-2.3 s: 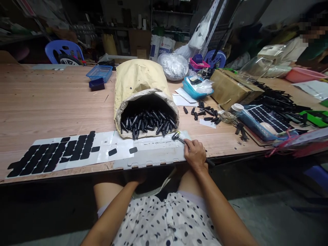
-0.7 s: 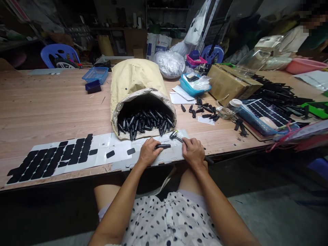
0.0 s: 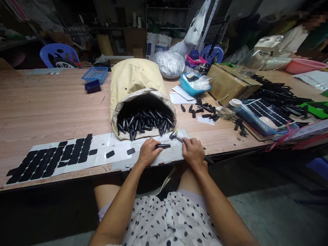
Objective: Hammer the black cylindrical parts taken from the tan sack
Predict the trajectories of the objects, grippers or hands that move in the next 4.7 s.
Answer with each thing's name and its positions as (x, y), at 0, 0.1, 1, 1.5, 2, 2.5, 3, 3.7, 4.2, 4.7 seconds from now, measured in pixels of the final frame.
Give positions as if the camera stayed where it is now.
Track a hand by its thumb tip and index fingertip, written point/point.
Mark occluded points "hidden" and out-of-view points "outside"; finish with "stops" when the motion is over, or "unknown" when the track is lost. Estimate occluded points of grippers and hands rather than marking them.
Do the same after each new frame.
small metal hammer: (180, 140) (180, 140) (175, 148) (168, 150) (185, 138) (185, 138) (184, 138) (182, 138) (182, 138) (176, 144)
left hand: (159, 148)/(161, 145) (159, 148)/(161, 145) (160, 147)/(162, 144) (160, 146)/(163, 146) (164, 147)/(164, 146) (154, 172)/(153, 171) (161, 191)/(159, 187) (140, 134)/(138, 134) (161, 147)/(160, 144) (161, 146)/(162, 143)
right hand: (184, 143)/(182, 139) (184, 143)/(182, 139) (178, 155)/(171, 146) (174, 157)/(166, 150) (189, 141)/(185, 138) (188, 141)/(185, 138) (188, 141)/(185, 138) (186, 141)/(183, 138) (186, 141)/(183, 139) (179, 149)/(174, 143)

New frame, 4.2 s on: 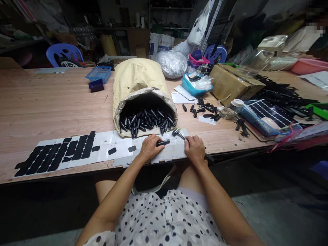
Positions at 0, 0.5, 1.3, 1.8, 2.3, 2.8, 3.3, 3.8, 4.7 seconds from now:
small metal hammer: (183, 137) (177, 143) (181, 140) (183, 138) (183, 138) (183, 138) (182, 139) (183, 137) (171, 148)
black cylindrical part: (162, 143) (163, 142) (164, 143) (163, 181) hidden hidden hidden hidden hidden
black cylindrical part: hidden hidden hidden hidden hidden (135, 119) (159, 140) (161, 142) (160, 143)
left hand: (162, 146)/(161, 143) (162, 145)/(163, 142) (163, 145)/(163, 143) (161, 184)/(163, 181) unknown
right hand: (187, 140)/(185, 138) (180, 148)/(175, 142) (185, 144)/(180, 140) (187, 142)/(183, 139) (188, 142)/(184, 138) (187, 142)/(184, 138) (186, 141)/(183, 138) (185, 142)/(182, 139) (175, 152)/(169, 145)

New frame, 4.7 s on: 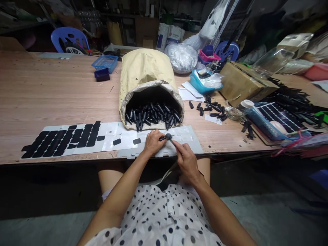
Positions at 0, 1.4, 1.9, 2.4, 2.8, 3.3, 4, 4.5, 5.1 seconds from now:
small metal hammer: (174, 143) (185, 136) (186, 135) (186, 136) (185, 136) (186, 136) (185, 136) (181, 142) (178, 141)
black cylindrical part: (163, 138) (163, 175) hidden hidden hidden hidden hidden hidden hidden
black cylindrical part: hidden hidden hidden hidden hidden (136, 127) (164, 138) stops
left hand: (165, 139)/(166, 138) (162, 176)/(162, 176) (151, 158)/(148, 165) (161, 172)/(161, 173) (137, 124)/(139, 126) (137, 130)/(136, 129) (164, 141)/(164, 138) stops
right hand: (179, 148)/(172, 140) (189, 139)/(186, 135) (190, 139)/(187, 135) (189, 139)/(187, 135) (188, 140)/(186, 135) (188, 140)/(186, 135) (188, 139)/(185, 135) (184, 145)/(178, 138) (181, 146)/(174, 139)

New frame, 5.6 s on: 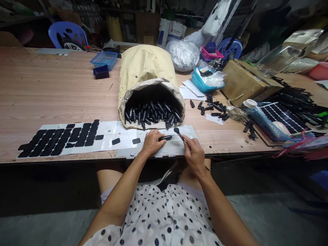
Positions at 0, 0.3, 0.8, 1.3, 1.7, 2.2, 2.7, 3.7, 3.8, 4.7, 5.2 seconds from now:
black cylindrical part: (165, 138) (164, 138) (168, 178) hidden hidden hidden hidden hidden hidden hidden hidden
black cylindrical part: hidden hidden hidden hidden hidden (143, 124) (162, 138) (163, 138) (164, 137) (164, 139) hidden
left hand: (164, 140)/(166, 137) (164, 140)/(166, 138) (167, 180)/(169, 178) unknown

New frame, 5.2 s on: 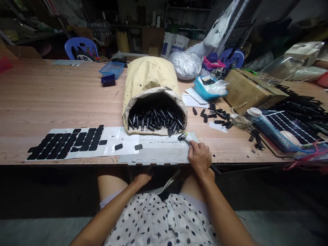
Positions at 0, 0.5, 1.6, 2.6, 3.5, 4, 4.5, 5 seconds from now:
small metal hammer: (189, 142) (189, 142) (188, 142) (178, 149) (188, 141) stops
black cylindrical part: hidden hidden (166, 143) (166, 144) (172, 148) hidden hidden hidden
right hand: (192, 146)/(189, 142) (192, 146)/(189, 142) (191, 145)/(189, 141) (181, 153)/(176, 148) (191, 145)/(189, 141) stops

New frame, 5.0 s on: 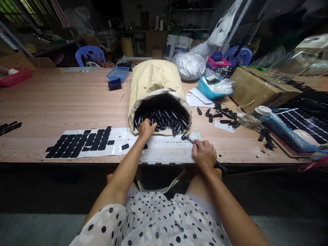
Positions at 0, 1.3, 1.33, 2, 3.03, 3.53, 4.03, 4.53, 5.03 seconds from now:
small metal hammer: (192, 141) (189, 148) (189, 149) (181, 151) (192, 144) stops
black cylindrical part: hidden (154, 128) (154, 128) (154, 128) (154, 128) (154, 128) (155, 128) (156, 129) (173, 144)
left hand: (154, 123)/(152, 124) (170, 147)/(172, 144) (171, 147)/(172, 144) (170, 146)/(172, 144) (161, 174)/(164, 171) (166, 173)/(167, 174) (153, 131)/(156, 129) (157, 133)/(158, 132) (174, 147)/(175, 143)
right hand: (196, 145)/(193, 141) (192, 152)/(188, 152) (192, 152)/(188, 152) (185, 154)/(181, 153) (196, 147)/(194, 145) stops

